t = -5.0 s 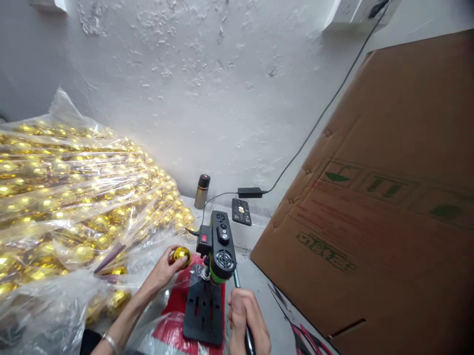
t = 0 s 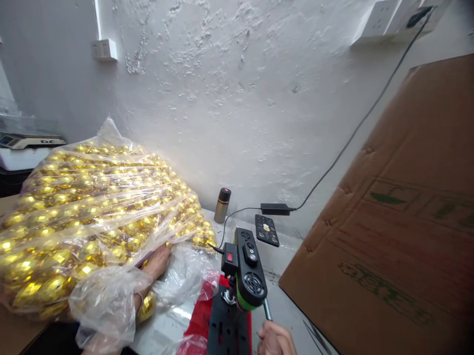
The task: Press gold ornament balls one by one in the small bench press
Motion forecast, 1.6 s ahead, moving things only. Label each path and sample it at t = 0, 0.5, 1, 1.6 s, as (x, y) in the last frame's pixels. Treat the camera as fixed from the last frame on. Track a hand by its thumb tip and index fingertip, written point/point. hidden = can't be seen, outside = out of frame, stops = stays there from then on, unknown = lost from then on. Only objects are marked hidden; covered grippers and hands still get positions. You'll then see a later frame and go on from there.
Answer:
gold ornament ball: hidden (178, 278) (196, 294) (215, 318)
left hand: (167, 258)/(177, 245) (182, 285)/(184, 265) (199, 289)/(200, 281) (225, 325)/(217, 305)

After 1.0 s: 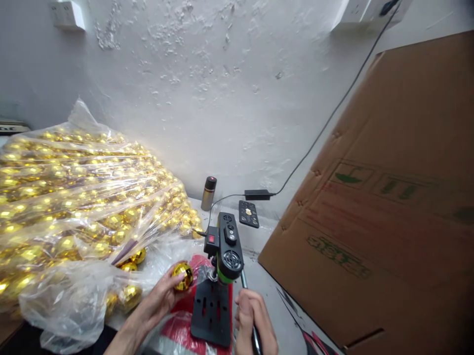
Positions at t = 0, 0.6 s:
gold ornament ball: (182, 276) (201, 295)
left hand: (184, 271)/(186, 264) (209, 300)/(203, 284)

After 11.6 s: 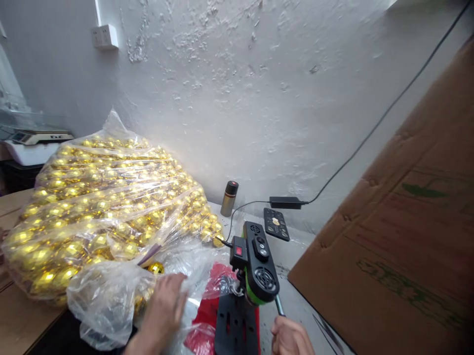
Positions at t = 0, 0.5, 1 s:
gold ornament ball: (155, 269) (174, 273) (196, 276)

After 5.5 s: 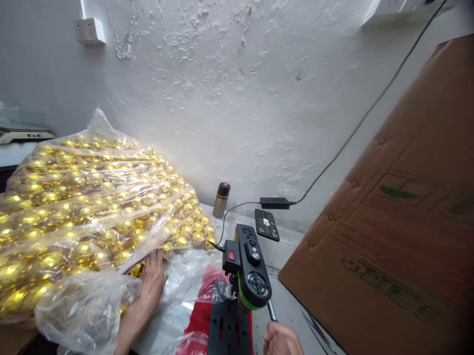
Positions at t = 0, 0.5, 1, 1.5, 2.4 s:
gold ornament ball: hidden (170, 263) (178, 274) (187, 269) (228, 322)
left hand: (163, 270)/(164, 250) (171, 265)/(175, 248) (184, 274)/(178, 267) (192, 264)/(190, 256) (232, 336)/(230, 304)

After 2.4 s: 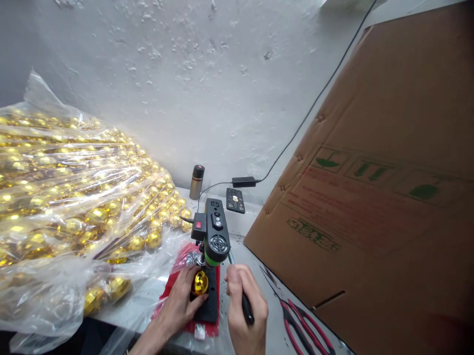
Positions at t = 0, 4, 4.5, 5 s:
gold ornament ball: (200, 283) (201, 312) hidden hidden
left hand: (203, 292)/(203, 269) (190, 300)/(193, 282) (147, 248)/(156, 234) (173, 250)/(168, 239)

